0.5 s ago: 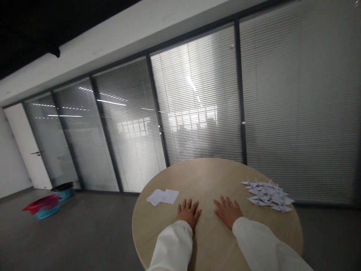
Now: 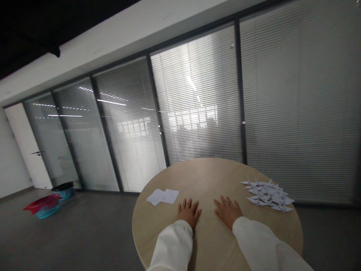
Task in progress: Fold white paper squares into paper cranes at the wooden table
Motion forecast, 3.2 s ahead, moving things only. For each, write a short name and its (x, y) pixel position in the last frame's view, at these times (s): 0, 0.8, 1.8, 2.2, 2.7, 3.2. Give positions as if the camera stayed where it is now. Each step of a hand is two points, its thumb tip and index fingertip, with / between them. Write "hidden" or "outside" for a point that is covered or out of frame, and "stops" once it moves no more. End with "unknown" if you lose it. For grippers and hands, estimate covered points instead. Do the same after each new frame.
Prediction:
right hand: (215, 210)/(215, 200) (215, 210)/(215, 200) (218, 203)/(216, 192) stops

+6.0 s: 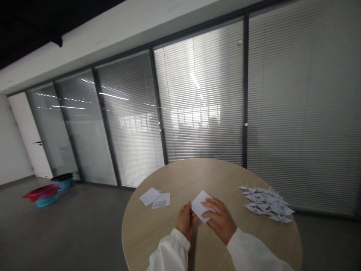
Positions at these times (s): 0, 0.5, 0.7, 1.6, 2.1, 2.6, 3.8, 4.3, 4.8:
white paper square: (201, 205) (203, 209) (207, 212) (211, 217) (212, 219) (212, 219) (205, 223) (207, 216) (208, 211)
left hand: (192, 200)/(194, 206) (202, 210)/(203, 206) (204, 211)/(206, 210) (212, 220)/(211, 220) (212, 221)/(212, 216) (212, 224)/(211, 213) (199, 204)/(201, 210) (206, 211)/(205, 219) (208, 214)/(207, 224)
right hand: (208, 218)/(203, 217) (210, 218)/(208, 217) (213, 212)/(212, 204) (211, 213)/(212, 213) (211, 213)/(213, 215) (211, 213)/(213, 214) (208, 222)/(212, 225) (210, 216)/(213, 221) (212, 212)/(214, 218)

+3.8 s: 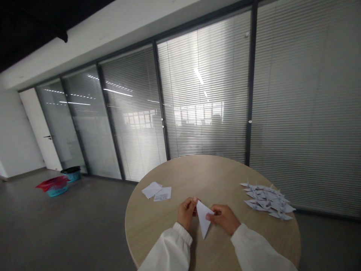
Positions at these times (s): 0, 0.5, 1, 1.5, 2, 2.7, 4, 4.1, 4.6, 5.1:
white paper square: (204, 217) (205, 210) (207, 206) (208, 201) (209, 198) (209, 205) (202, 206) (202, 207) (203, 214) (203, 214)
left hand: (198, 199)/(200, 204) (205, 205)/(204, 213) (207, 208)/(206, 217) (207, 211)/(205, 218) (206, 211)/(203, 207) (208, 221)/(203, 195) (198, 201)/(199, 208) (197, 201)/(201, 207) (202, 207)/(202, 202) (200, 205)/(203, 210)
right hand: (207, 216)/(210, 218) (209, 210)/(212, 215) (210, 206)/(212, 212) (212, 202)/(214, 209) (214, 200)/(213, 205) (210, 205)/(216, 214) (212, 204)/(210, 206) (212, 204)/(210, 206) (210, 208)/(207, 208) (209, 207)/(208, 208)

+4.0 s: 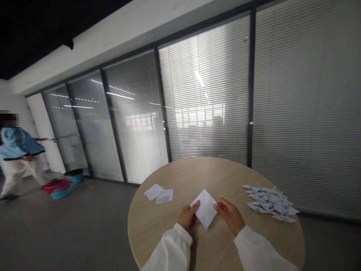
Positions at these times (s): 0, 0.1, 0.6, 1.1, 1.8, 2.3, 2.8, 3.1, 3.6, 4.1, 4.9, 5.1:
white paper square: (205, 208) (205, 208) (206, 215) (207, 215) (208, 213) (208, 213) (207, 218) (206, 216) stops
left hand: (201, 202)/(202, 210) (201, 202)/(204, 208) (205, 208)/(205, 203) (203, 207)/(206, 212) (209, 212)/(208, 207) (209, 212)/(205, 208) (208, 211)/(205, 213) (207, 211)/(205, 211) (208, 211)/(203, 210) (208, 211)/(203, 212) (206, 208)/(203, 208) (204, 206)/(203, 206)
right hand: (215, 205)/(213, 207) (215, 206)/(213, 207) (213, 209)/(211, 209) (212, 208)/(211, 209) (212, 210)/(213, 210) (212, 210)/(214, 206) (209, 213)/(210, 203) (210, 212)/(211, 213) (211, 212)/(210, 214) (211, 211)/(211, 216) (212, 209)/(210, 213) (213, 208)/(210, 212)

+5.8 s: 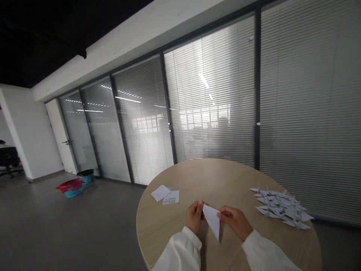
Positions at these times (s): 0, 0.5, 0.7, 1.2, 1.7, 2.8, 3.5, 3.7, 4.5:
white paper square: (213, 219) (214, 214) (214, 211) (214, 209) (214, 206) (215, 206) (212, 216) (212, 217) (210, 225)
left hand: (203, 201)/(208, 208) (212, 208)/(212, 214) (214, 209)/(215, 216) (217, 214)/(220, 225) (217, 216)/(218, 225) (216, 213)/(216, 223) (212, 207)/(208, 218) (211, 207)/(208, 218) (207, 202)/(208, 210)
right hand: (218, 214)/(217, 217) (220, 211)/(219, 214) (220, 209)/(219, 213) (221, 209)/(220, 211) (223, 207)/(221, 210) (223, 208)/(220, 210) (218, 214)/(218, 217) (218, 215)/(218, 219) (217, 221)/(218, 224)

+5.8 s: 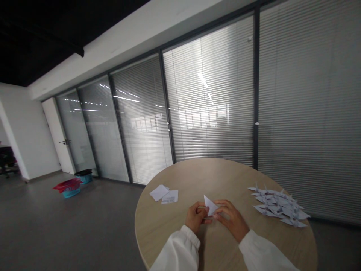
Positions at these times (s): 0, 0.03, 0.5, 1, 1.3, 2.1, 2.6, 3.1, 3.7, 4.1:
white paper square: (210, 205) (210, 206) (214, 209) (220, 217) (221, 220) (222, 220) (222, 217) (221, 215) (213, 209) (214, 210)
left hand: (210, 208)/(208, 208) (210, 208)/(209, 208) (217, 214)/(215, 213) (220, 217)/(216, 220) (221, 220)/(219, 222) (222, 222)/(220, 222) (221, 220)/(218, 223) (224, 223)/(221, 220) (211, 207)/(211, 209) (215, 211)/(214, 214)
right hand: (216, 215)/(216, 216) (216, 214)/(216, 216) (218, 211)/(218, 215) (218, 211)/(217, 207) (217, 211)/(218, 212) (219, 208)/(219, 211) (221, 207)/(221, 209) stops

